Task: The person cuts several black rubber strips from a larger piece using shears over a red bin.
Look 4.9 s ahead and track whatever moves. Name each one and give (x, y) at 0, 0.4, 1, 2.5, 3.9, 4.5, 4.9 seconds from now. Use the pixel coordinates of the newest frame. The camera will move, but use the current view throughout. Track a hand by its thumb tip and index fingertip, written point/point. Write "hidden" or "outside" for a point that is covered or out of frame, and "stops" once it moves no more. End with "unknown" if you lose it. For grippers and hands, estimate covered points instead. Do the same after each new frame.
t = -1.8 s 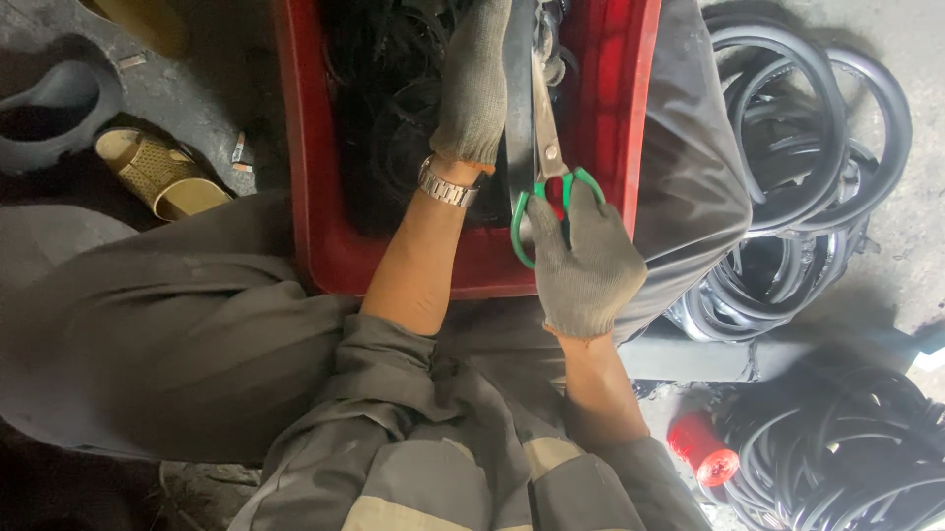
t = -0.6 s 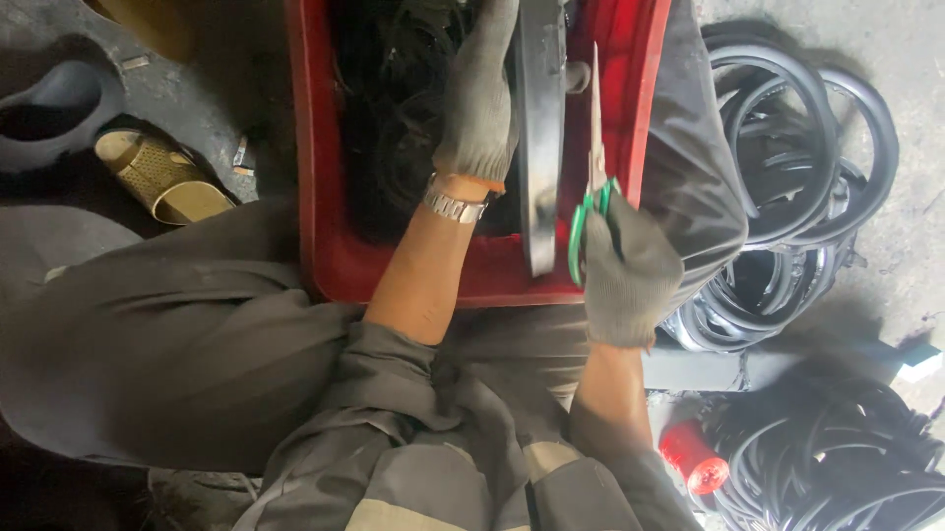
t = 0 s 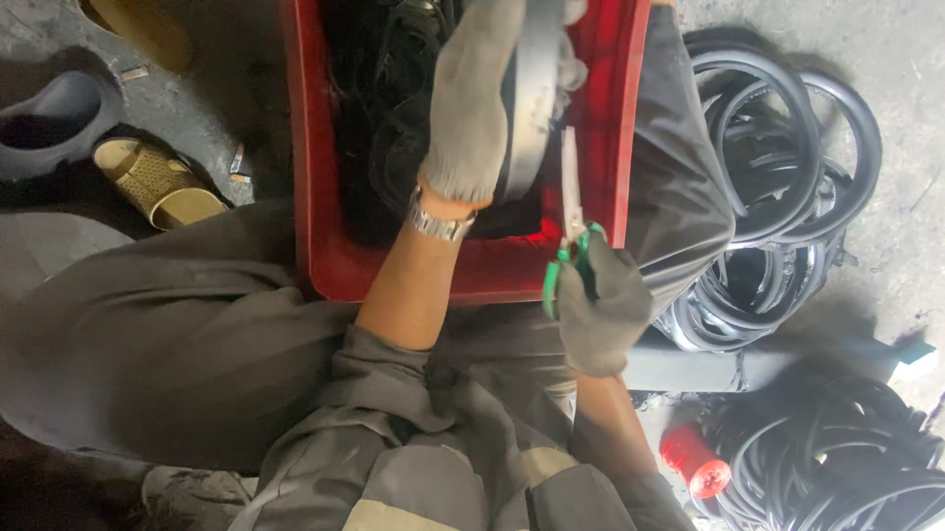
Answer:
green-handled shears: (573, 229) (549, 200) (540, 180) (561, 49) (556, 195) (537, 198) (527, 173)
black rubber ring: (532, 81) (516, 80) (506, 80) (521, 84) (514, 98) (496, 93) (489, 83)
left hand: outside/(559, 9) (489, 11)/(531, 24) (480, 22)/(509, 18) (502, 47)/outside outside/(515, 12) (454, 15)/(492, 6) (453, 5)/(490, 10)
right hand: (567, 261)/(585, 230) (533, 240)/(561, 218) (523, 219)/(555, 201) (544, 99)/(579, 82) (553, 237)/(575, 212) (528, 237)/(555, 215) (517, 215)/(550, 188)

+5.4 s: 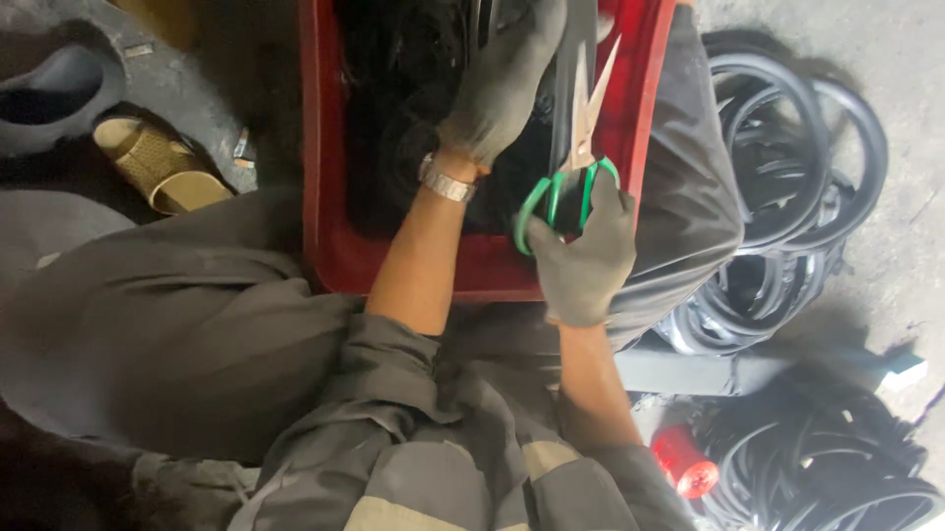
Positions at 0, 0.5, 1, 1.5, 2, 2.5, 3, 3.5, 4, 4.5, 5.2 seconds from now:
green-handled shears: (580, 155) (612, 156) (900, 226) (899, 412) (899, 507) outside (709, 367) (757, 245) (889, 217) outside (708, 133)
black rubber ring: (573, 74) (554, 101) (690, 165) (791, 273) (789, 348) hidden hidden hidden hidden hidden hidden
black rubber ring: (734, 150) (734, 150) (734, 150) (734, 150) (734, 150) (734, 150) (734, 150) (764, 191) (823, 184) (819, 191) (598, 113)
left hand: (549, 48)/(567, 3) outside/(428, 13) (476, 4)/(465, 37) (515, 45)/(530, 9) (524, 65)/(535, 93) (507, 120)/(513, 118) (531, 120)/(538, 104) (592, 129)/(580, 121) (620, 130)/(617, 119) (772, 236)/(804, 201) (594, 86)/(599, 72)
right hand: (534, 213)/(585, 175) (587, 187)/(612, 186) (737, 211)/(737, 190) (738, 262)/(739, 244) (766, 320)/(776, 319) (653, 331)/(663, 323) (715, 350)/(705, 354) (752, 236)/(736, 249) (931, 196)/(910, 224) outside (641, 157)/(697, 147)

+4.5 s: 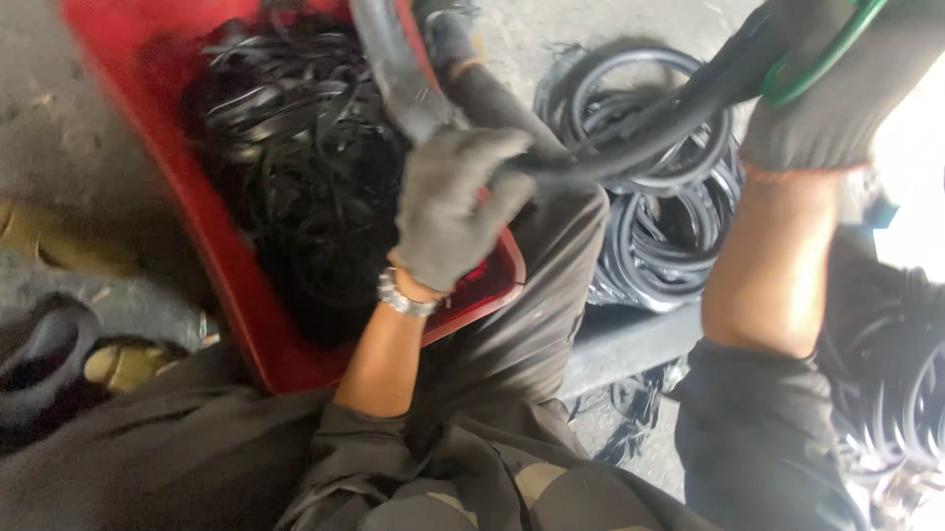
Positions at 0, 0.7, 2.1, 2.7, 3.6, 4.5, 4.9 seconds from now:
green-handled shears: (834, 44) (486, 127) (572, 170) (514, 196) (571, 222) (518, 204) (561, 214)
black rubber ring: (554, 125) (421, 154) (467, 149) (446, 155) (458, 166) (422, 158) (445, 176)
left hand: (525, 173)/(520, 139) (405, 138)/(403, 128) (533, 196)/(507, 198) (487, 201)/(498, 165) (375, 124)/(413, 95) (386, 139)/(379, 129) (408, 183)/(419, 144)
right hand: outside (449, 168)/(494, 140) (542, 195)/(572, 189) (486, 234)/(528, 216) (517, 268)/(534, 237) (494, 212)/(490, 223) (532, 230)/(521, 235)

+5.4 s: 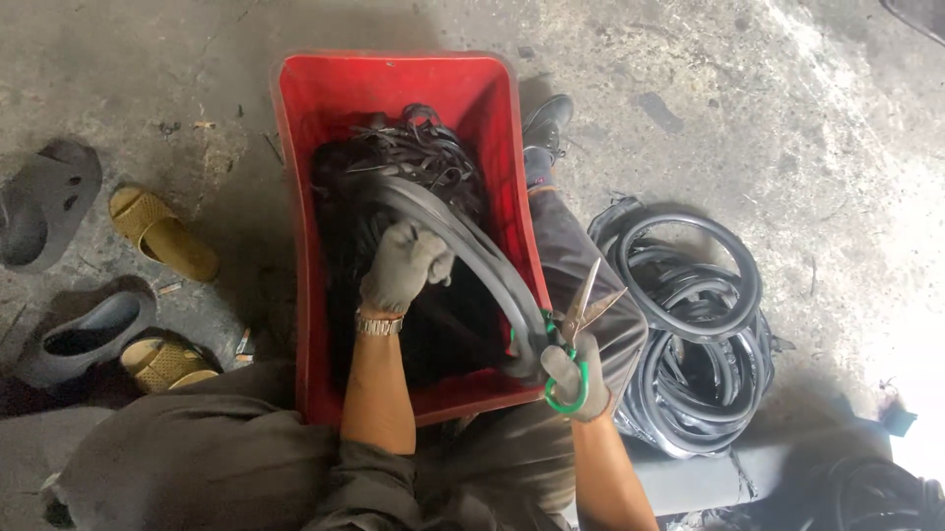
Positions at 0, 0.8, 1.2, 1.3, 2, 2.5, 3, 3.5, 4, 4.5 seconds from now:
green-handled shears: (571, 327) (598, 329) (586, 338) (577, 338) (565, 317) (615, 313) (616, 313) (638, 312) (594, 326) (545, 284)
black rubber ring: (475, 258) (511, 264) (494, 263) (486, 259) (497, 251) (515, 270) (491, 248) (529, 240) (494, 260) (486, 260)
left hand: (446, 239)/(445, 258) (463, 253)/(465, 263) (434, 218)/(457, 210) (426, 218)/(446, 215) (450, 229)/(449, 218) (494, 220)/(512, 214) (473, 239)/(473, 236) (445, 212)/(422, 230) (465, 221)/(459, 209) (439, 187)/(450, 181)
right hand: (545, 349)/(539, 318) (574, 341)/(561, 342) (559, 348)/(557, 335) (550, 354)/(538, 337) (549, 321)/(535, 324) (594, 348)/(610, 297) (595, 327)/(579, 290) (614, 315)/(602, 283) (569, 330)/(562, 321) (556, 284)/(515, 286)

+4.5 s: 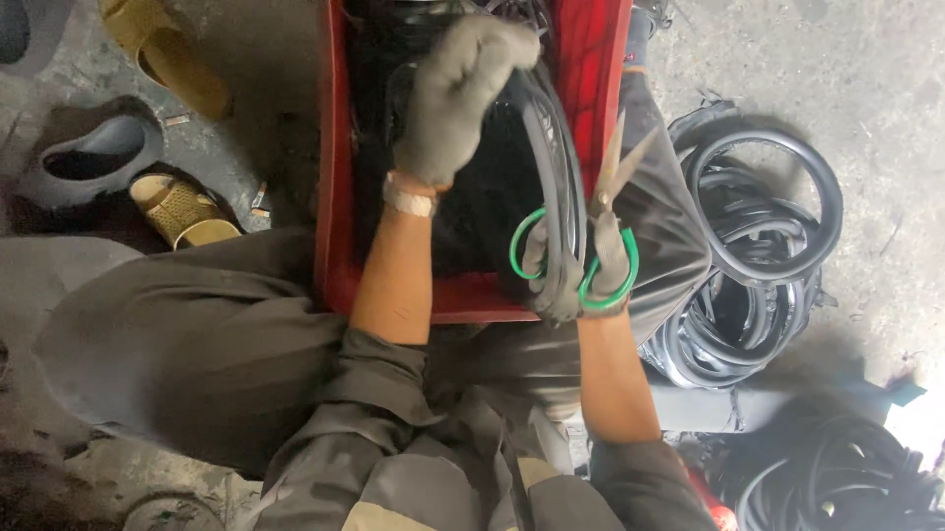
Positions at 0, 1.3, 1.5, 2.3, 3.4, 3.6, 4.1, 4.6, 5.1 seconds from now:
green-handled shears: (600, 209) (754, 221) (785, 204) (732, 274) (654, 167) (660, 195) (770, 314) (736, 294) (673, 220)
black rubber ring: (543, 170) (635, 182) (662, 162) (621, 176) (570, 183) (586, 198) (618, 189) (613, 208) (580, 202)
thin black rubber strip: hidden (476, 150) (494, 139) (517, 213) hidden hidden hidden hidden hidden
left hand: (512, 58)/(528, 52) (419, 115)/(419, 105) (445, 90)/(447, 87) (533, 74)/(527, 26) (611, 141)/(598, 134) (615, 142)/(621, 144) (408, 15)/(405, 36) (635, 134)/(574, 133) (619, 147)/(525, 148)
right hand: (614, 212)/(562, 204) (757, 227)/(693, 219) (787, 216)/(727, 210) (678, 208)/(625, 210) (636, 170)/(594, 176) (634, 199)/(607, 204) (757, 305)/(723, 275) (686, 290)/(707, 272) (619, 240)/(610, 215)

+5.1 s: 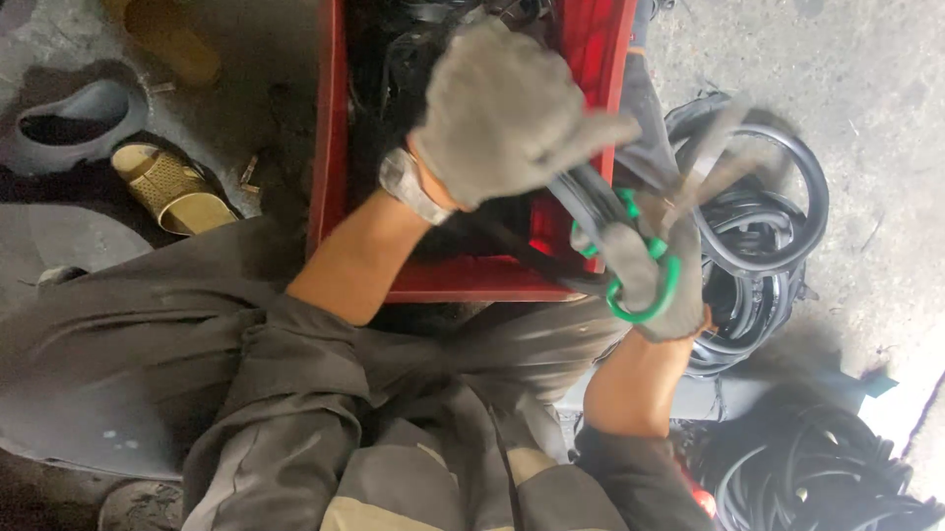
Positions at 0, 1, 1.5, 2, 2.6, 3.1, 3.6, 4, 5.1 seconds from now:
green-handled shears: (672, 214) (715, 320) (713, 287) (645, 273) (687, 268) (651, 170) (672, 267) (716, 268) (643, 206)
black rubber ring: (576, 192) (579, 197) (611, 205) (563, 176) (592, 181) (577, 195) (558, 165) (596, 175) (584, 202)
right hand: (615, 234)/(606, 205) (683, 323)/(693, 292) (713, 287)/(700, 268) (605, 276)/(618, 262) (641, 271)/(657, 255) (607, 190)/(588, 181) (625, 271)/(626, 247) (670, 295)/(700, 232) (604, 217)/(579, 230)

